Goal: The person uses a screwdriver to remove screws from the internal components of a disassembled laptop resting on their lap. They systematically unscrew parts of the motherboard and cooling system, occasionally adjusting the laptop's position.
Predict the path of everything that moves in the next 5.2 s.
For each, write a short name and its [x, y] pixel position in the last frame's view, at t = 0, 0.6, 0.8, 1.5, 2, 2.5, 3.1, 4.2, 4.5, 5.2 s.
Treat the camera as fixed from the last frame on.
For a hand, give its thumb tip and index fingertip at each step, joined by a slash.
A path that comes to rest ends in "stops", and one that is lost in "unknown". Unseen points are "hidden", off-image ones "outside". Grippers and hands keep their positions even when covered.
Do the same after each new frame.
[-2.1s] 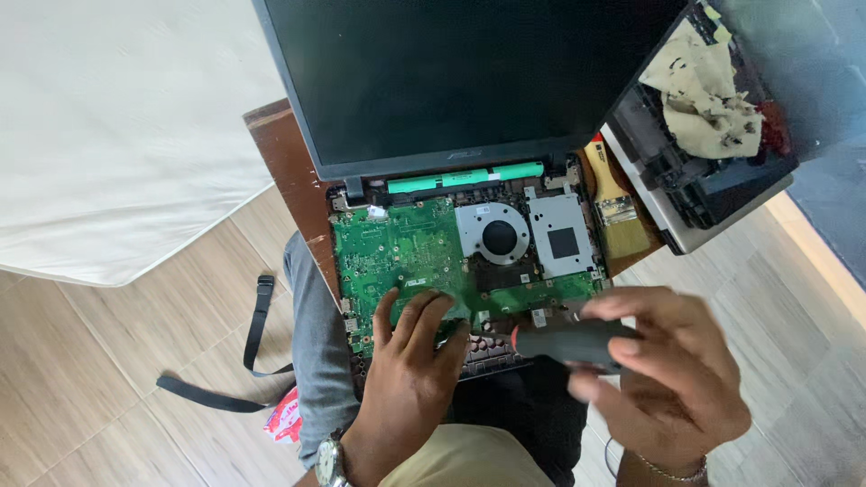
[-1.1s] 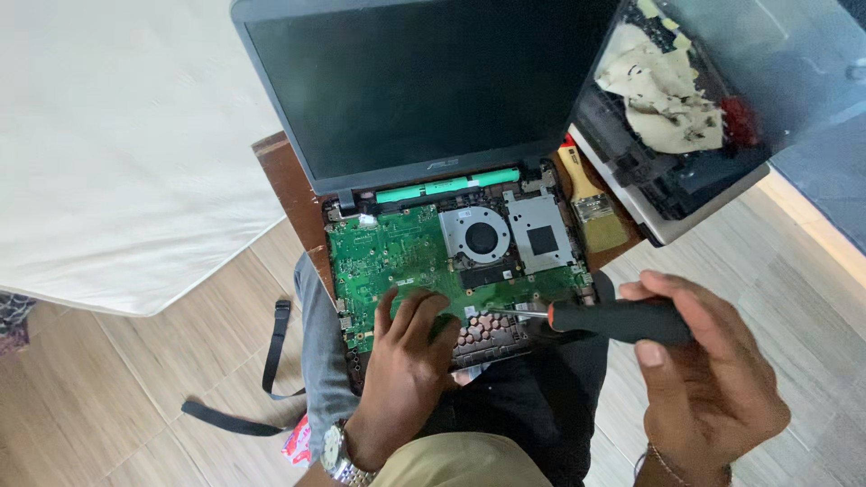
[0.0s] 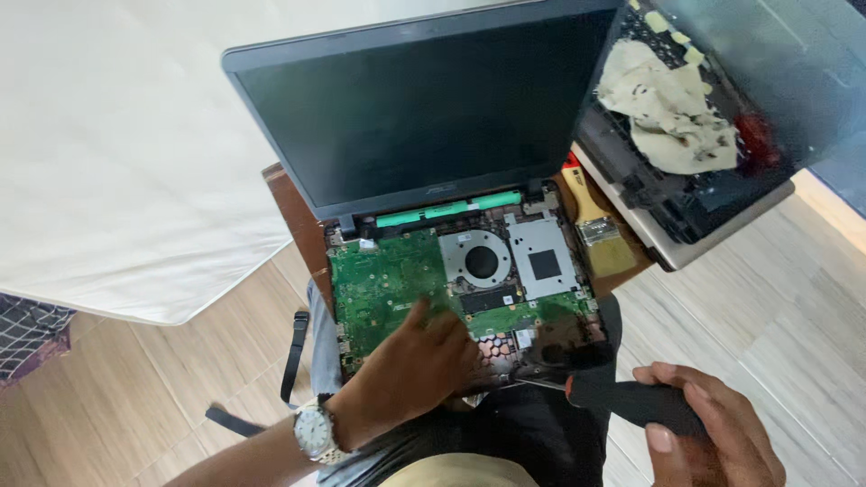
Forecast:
black and red screwdriver: [616, 398] [609, 386] [615, 384] [601, 399] [578, 402] [554, 386] [582, 390] [561, 377] [503, 219] [457, 182]
left hand: [463, 358]/[461, 350] [306, 238]/[302, 240] [311, 235]/[306, 236] [320, 252]/[302, 231] [329, 307]/[331, 305] [340, 341]/[351, 337] [336, 286]/[327, 273] [447, 370]/[427, 321] [468, 388]/[437, 307] [467, 389]/[434, 306]
right hand: [660, 425]/[681, 382] [657, 396]/[678, 356] [654, 395]/[663, 355] [654, 417]/[636, 380] [657, 383]/[574, 356] [537, 371]/[530, 369] [561, 388]/[653, 385] [539, 388]/[616, 377] [484, 239]/[541, 179] [440, 202]/[488, 129]

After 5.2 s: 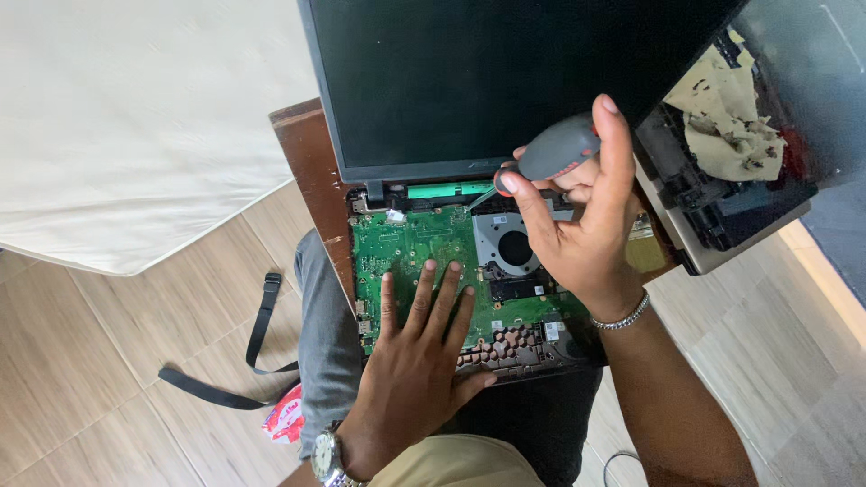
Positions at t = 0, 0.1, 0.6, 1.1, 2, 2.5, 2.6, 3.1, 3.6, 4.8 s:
black and red screwdriver: [540, 160] [541, 159] [532, 152] [517, 154] [511, 142] [509, 142] [512, 147] [511, 143] [509, 145] [517, 138]
right hand: [509, 179]/[598, 103] [510, 177]/[600, 101] [497, 175]/[574, 98] [526, 141]/[543, 88] [526, 127]/[524, 73] [530, 127]/[529, 63] [507, 133]/[527, 76] [519, 122]/[538, 71] [506, 130]/[533, 68] [529, 120]/[544, 76]

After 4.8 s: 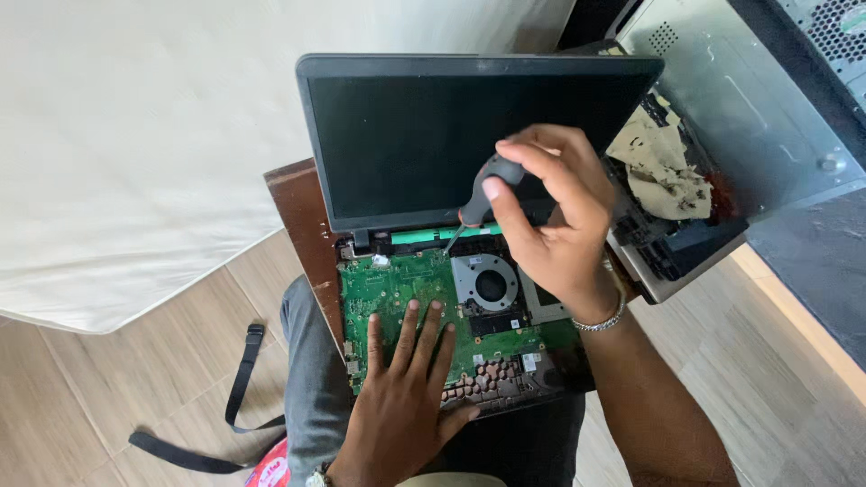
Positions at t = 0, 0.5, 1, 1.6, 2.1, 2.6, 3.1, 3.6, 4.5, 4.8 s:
black and red screwdriver: [483, 191] [486, 194] [482, 189] [482, 190] [489, 190] [495, 192] [564, 254] [595, 301] [595, 330] [584, 308]
left hand: [481, 414]/[453, 327] [482, 410]/[454, 327] [480, 410]/[454, 326] [482, 412]/[455, 327] [482, 409]/[455, 327] [482, 407]/[455, 327] [459, 364]/[442, 318] [468, 342]/[459, 345] [335, 255]/[336, 246] [336, 257]/[336, 248]
right hand: [492, 177]/[501, 143] [498, 182]/[488, 140] [488, 184]/[491, 144] [489, 189]/[489, 143] [492, 184]/[496, 146] [491, 195]/[512, 147] [575, 264]/[630, 212] [640, 300]/[694, 257] [618, 340]/[675, 309] [603, 322]/[659, 286]

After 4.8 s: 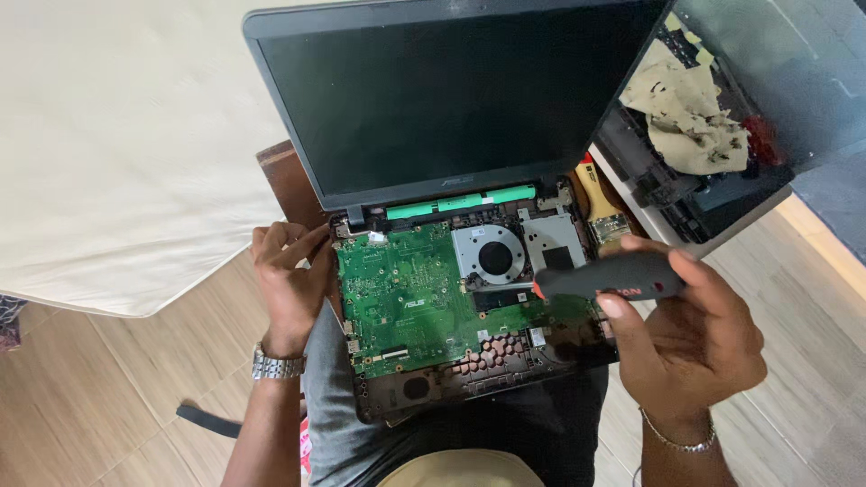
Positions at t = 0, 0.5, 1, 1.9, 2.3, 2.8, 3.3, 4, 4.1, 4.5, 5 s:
black and red screwdriver: [585, 281] [545, 266] [541, 266] [536, 260] [533, 234] [530, 218] [506, 246] [520, 245] [519, 246] [517, 246] [497, 249]
left hand: [331, 237]/[330, 228] [345, 281]/[337, 270] [431, 344]/[426, 327] stops
right hand: [606, 295]/[670, 254] [564, 278]/[613, 242] [563, 281]/[613, 245] [552, 269]/[601, 230] [538, 229]/[599, 183] [533, 202]/[586, 162] [532, 254]/[551, 204] [516, 255]/[570, 200] [513, 255]/[568, 199] [511, 256]/[564, 200] [504, 269]/[527, 216]

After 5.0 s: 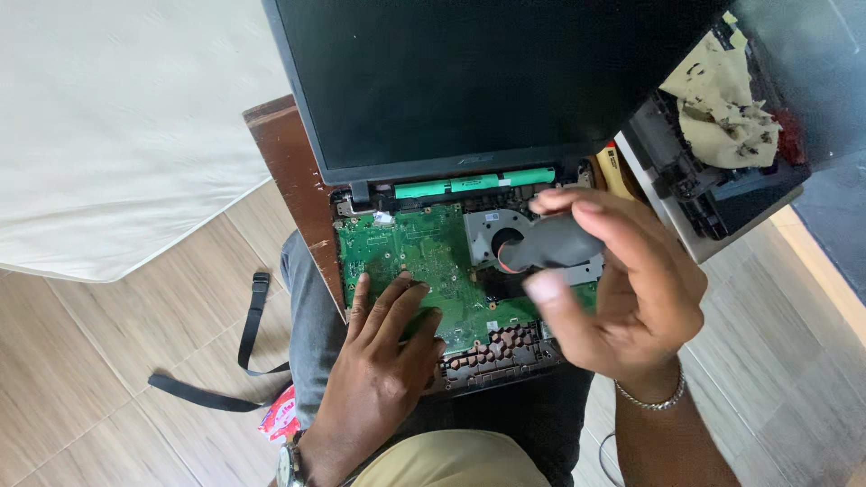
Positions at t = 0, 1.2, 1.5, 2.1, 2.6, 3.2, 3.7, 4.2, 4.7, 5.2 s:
black and red screwdriver: [539, 248] [553, 236] [550, 234] [549, 234] [579, 233] [662, 376] [685, 381] [682, 380] [660, 367] [660, 373]
left hand: [440, 340]/[437, 318] [441, 340]/[437, 317] [441, 339]/[437, 317] [440, 341]/[441, 315] [440, 340]/[441, 316] [463, 262]/[464, 279] [456, 253]/[464, 266] [469, 257]/[468, 267] [448, 259]/[463, 269] [459, 264]/[459, 262]
right hand: [544, 270]/[579, 213] [578, 243]/[604, 188] [575, 252]/[599, 176] [555, 239]/[597, 178] [612, 243]/[644, 179] [681, 382]/[712, 334] [693, 385]/[721, 341] [683, 382]/[709, 340] [656, 378]/[678, 330] [650, 379]/[676, 337]

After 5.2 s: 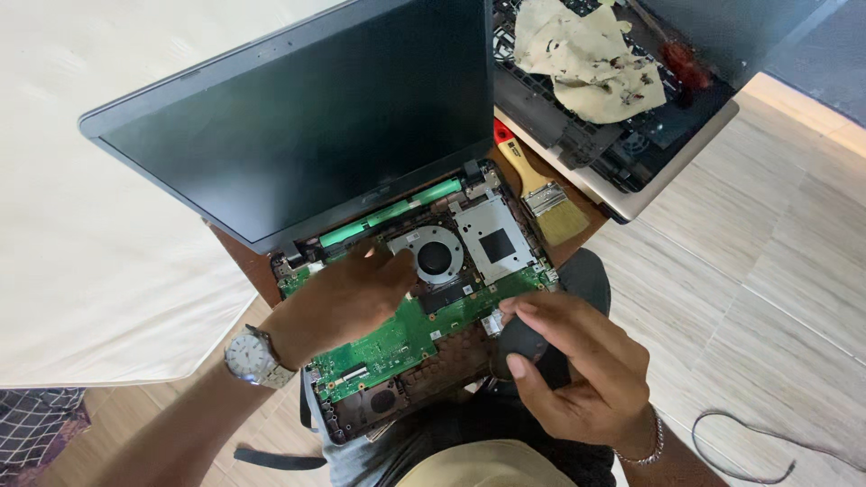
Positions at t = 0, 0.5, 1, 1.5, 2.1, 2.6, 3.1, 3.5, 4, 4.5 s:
black and red screwdriver: [517, 345] [513, 363] [492, 381] [496, 381] [549, 268] [518, 247] [495, 251] [475, 248] [493, 252] [588, 290]
left hand: [398, 288]/[395, 286] [225, 287]/[230, 289] [254, 253]/[256, 253] [250, 262]/[252, 251] [474, 398]/[448, 317] [469, 395]/[462, 318] [466, 393]/[462, 317] [462, 371]/[463, 318] [465, 371]/[463, 315] [472, 398]/[454, 327]
right hand: [515, 353]/[521, 308] [521, 357]/[528, 319] [508, 367]/[515, 327] [513, 367]/[525, 325] [580, 275]/[623, 223] [543, 258]/[580, 207] [509, 268]/[532, 220] [491, 269]/[495, 223] [501, 271]/[527, 219] [581, 287]/[668, 242]

